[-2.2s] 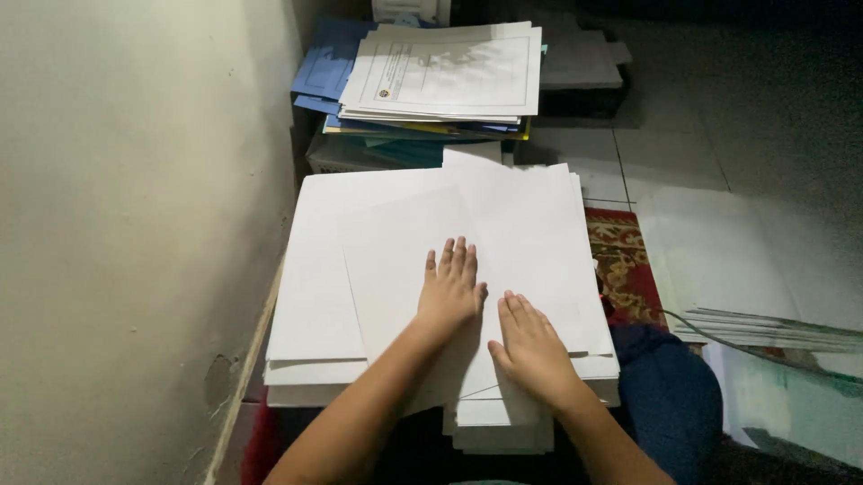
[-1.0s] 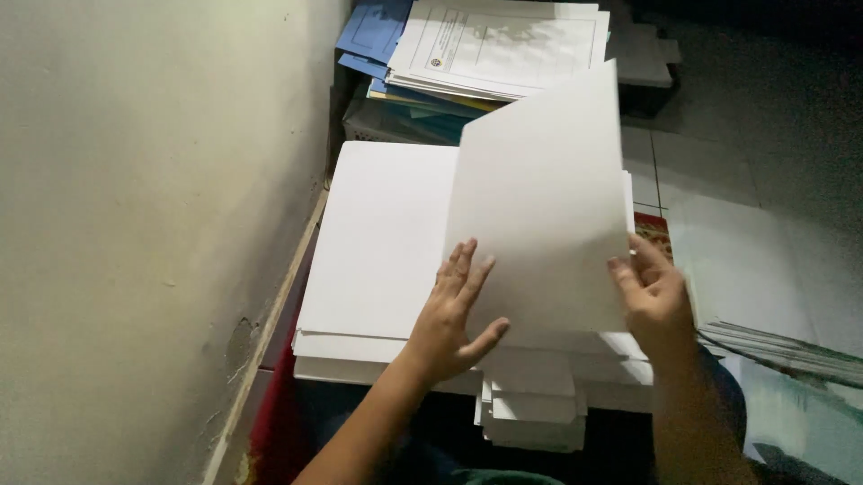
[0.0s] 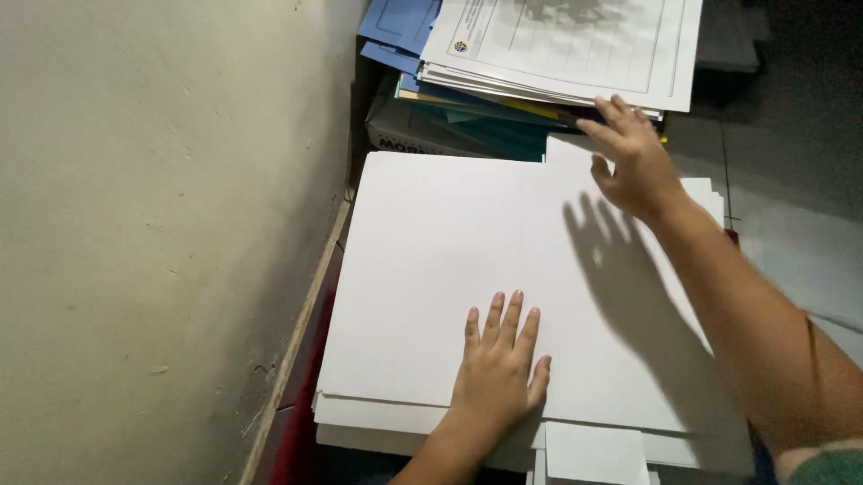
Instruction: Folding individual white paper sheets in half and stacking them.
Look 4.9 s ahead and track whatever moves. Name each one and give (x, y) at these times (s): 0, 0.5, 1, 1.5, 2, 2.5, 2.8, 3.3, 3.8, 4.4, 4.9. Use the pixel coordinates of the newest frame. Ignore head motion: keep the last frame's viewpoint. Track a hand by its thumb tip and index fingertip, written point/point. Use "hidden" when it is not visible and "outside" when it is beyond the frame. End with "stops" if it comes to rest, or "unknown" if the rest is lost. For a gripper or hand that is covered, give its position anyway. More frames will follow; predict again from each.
white paper sheet with printed cover: (519, 290) (516, 284) (532, 295) (521, 313) (446, 306) (519, 327) (502, 319) (473, 305) (472, 304) (470, 310) (468, 311)
left hand: (547, 359)/(537, 312) (553, 364)/(537, 312) (573, 415)/(545, 351) (559, 403)/(558, 373) (361, 358)/(359, 319) (441, 393)/(415, 333) (479, 364)/(453, 307) (555, 251)/(553, 217) (541, 249)/(551, 212) (527, 242)/(527, 204) (532, 234)/(522, 203)
right hand: (597, 158)/(577, 122) (682, 377)/(703, 347) (709, 389)/(722, 348) (632, 364)/(599, 329) (542, 398)/(545, 350) (603, 367)/(611, 313) (574, 360)/(587, 315) (567, 367)/(569, 319) (546, 294)/(550, 252) (546, 278)/(550, 237) (526, 218)/(532, 183)

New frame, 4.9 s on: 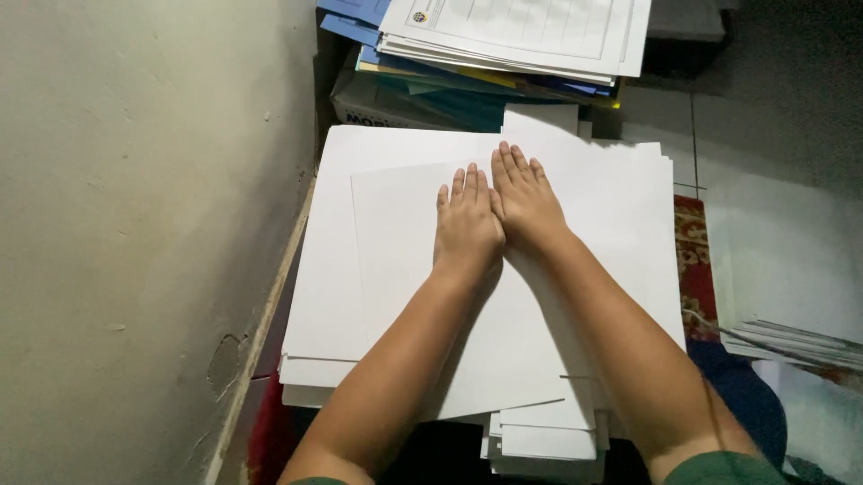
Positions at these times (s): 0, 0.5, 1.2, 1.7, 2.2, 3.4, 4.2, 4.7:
left hand: (491, 205)/(482, 175) (494, 212)/(492, 179) (527, 218)/(515, 185) (527, 174)/(509, 136) (497, 218)/(496, 187) (478, 204)/(464, 168) (523, 265)/(522, 227) (514, 164)/(497, 130)
right hand: (487, 191)/(493, 156) (514, 339)/(526, 292) (515, 356)/(527, 305) (511, 353)/(530, 301) (515, 344)/(526, 297) (501, 240)/(506, 200) (505, 340)/(529, 290) (503, 351)/(532, 299)

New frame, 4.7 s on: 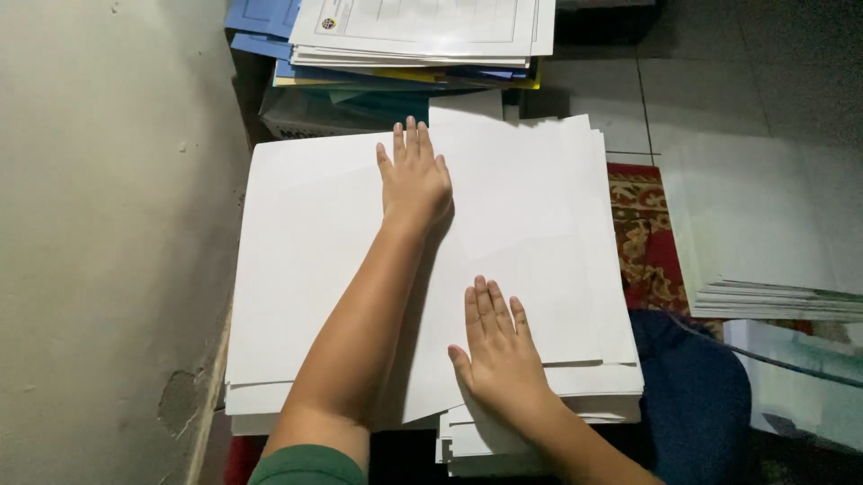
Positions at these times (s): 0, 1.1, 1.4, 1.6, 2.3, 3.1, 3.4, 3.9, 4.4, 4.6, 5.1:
white paper sheet with printed cover: (371, 276) (358, 299) (362, 293) (361, 294) (356, 316) (362, 286) (359, 300) (358, 300) (361, 296) stops
left hand: (439, 156)/(420, 124) (414, 236)/(407, 193) (414, 236)/(399, 193) (412, 236)/(397, 193) (440, 245)/(438, 207) (449, 156)/(430, 127) (448, 189)/(428, 159) (416, 235)/(411, 195) (419, 231)/(413, 193) (429, 232)/(423, 194) (451, 177)/(434, 143)
right hand: (451, 346)/(470, 291) (443, 246)/(459, 207) (420, 181)/(430, 144) (417, 169)/(426, 135) (460, 327)/(476, 279) (462, 332)/(474, 283) (461, 333)/(473, 283) (444, 257)/(453, 215) (432, 220)/(442, 181) (449, 280)/(460, 238) (468, 342)/(473, 293)

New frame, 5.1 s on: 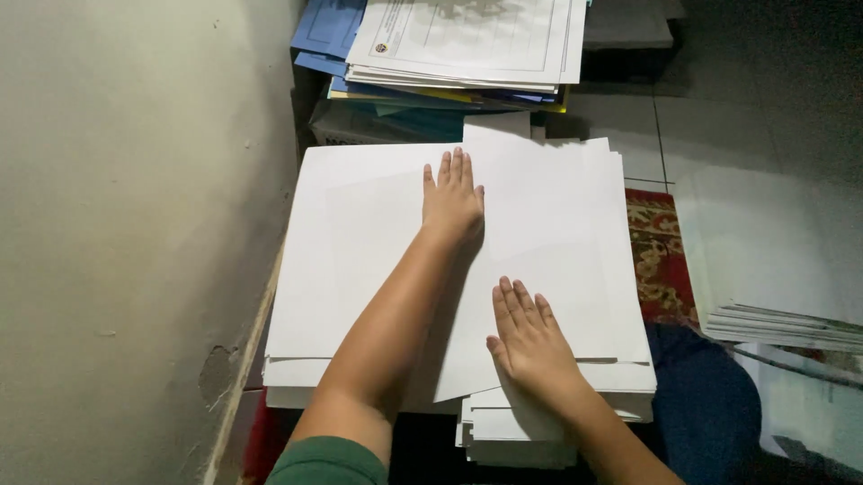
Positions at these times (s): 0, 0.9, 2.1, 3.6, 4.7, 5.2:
white paper sheet with printed cover: (405, 280) (387, 310) (415, 20) (476, 90) stops
white paper sheet with printed cover: (539, 242) (539, 242) (539, 242) (452, 267) (451, 272) (469, 302)
left hand: (480, 185)/(466, 154) (473, 258)/(466, 221) (444, 233)/(438, 206) (458, 289)/(458, 258) (473, 349)/(456, 292) (480, 377)/(472, 331)
right hand: (488, 337)/(497, 289) (495, 307)/(517, 274) (501, 95)/(486, 73) (576, 258)/(600, 236) (593, 292)/(608, 258) (642, 312)/(647, 272)

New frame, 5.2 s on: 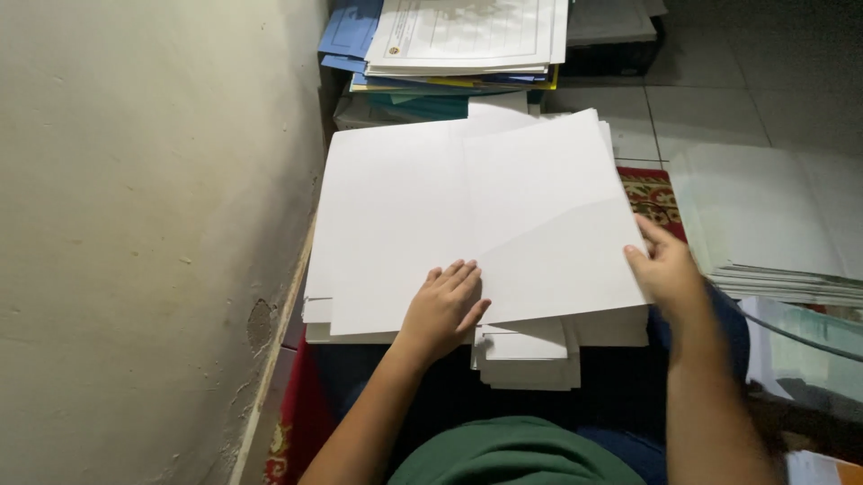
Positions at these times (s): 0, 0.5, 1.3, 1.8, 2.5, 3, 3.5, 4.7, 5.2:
white paper sheet with printed cover: (475, 222) (425, 216) (444, 233) (457, 235) (451, 237) (445, 235) (445, 236) stops
left hand: (489, 307)/(481, 272) (430, 274)/(465, 256) (370, 291)/(362, 271) (497, 253)/(494, 222) (500, 250)/(494, 220) (494, 248)/(492, 218) (492, 248)/(481, 217) stops
right hand: (628, 247)/(632, 215) (511, 282)/(478, 264) (543, 256)/(538, 239) (531, 271)/(528, 251) (504, 266)/(510, 233) (503, 271)/(514, 235) (501, 258)/(511, 224) (479, 182)/(488, 155) (505, 262)/(511, 229)

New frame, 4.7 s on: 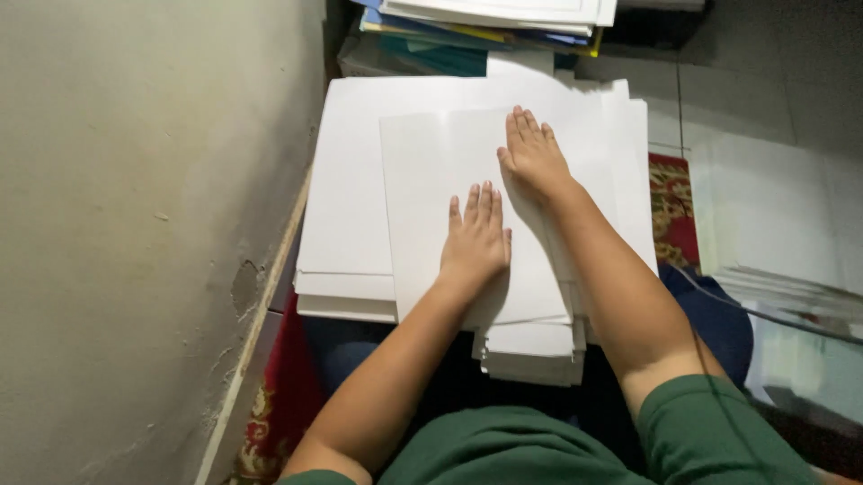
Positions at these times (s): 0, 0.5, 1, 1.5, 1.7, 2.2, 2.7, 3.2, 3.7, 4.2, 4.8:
left hand: (509, 229)/(497, 194) (509, 226)/(499, 192) (526, 137)/(519, 109) (507, 192)/(499, 162) (507, 195)/(500, 163) (504, 197)/(499, 166) (522, 174)/(517, 143) (533, 156)/(517, 125) (513, 213)/(508, 177) (505, 210)/(502, 175) (524, 196)/(511, 164)
right hand: (499, 151)/(511, 121) (520, 244)/(530, 207) (526, 268)/(531, 229) (523, 259)/(530, 221) (512, 216)/(523, 181) (504, 165)/(514, 135) (524, 272)/(533, 233) (525, 272)/(533, 234) (514, 195)/(521, 161) (503, 150)/(518, 120) (531, 294)/(542, 256)

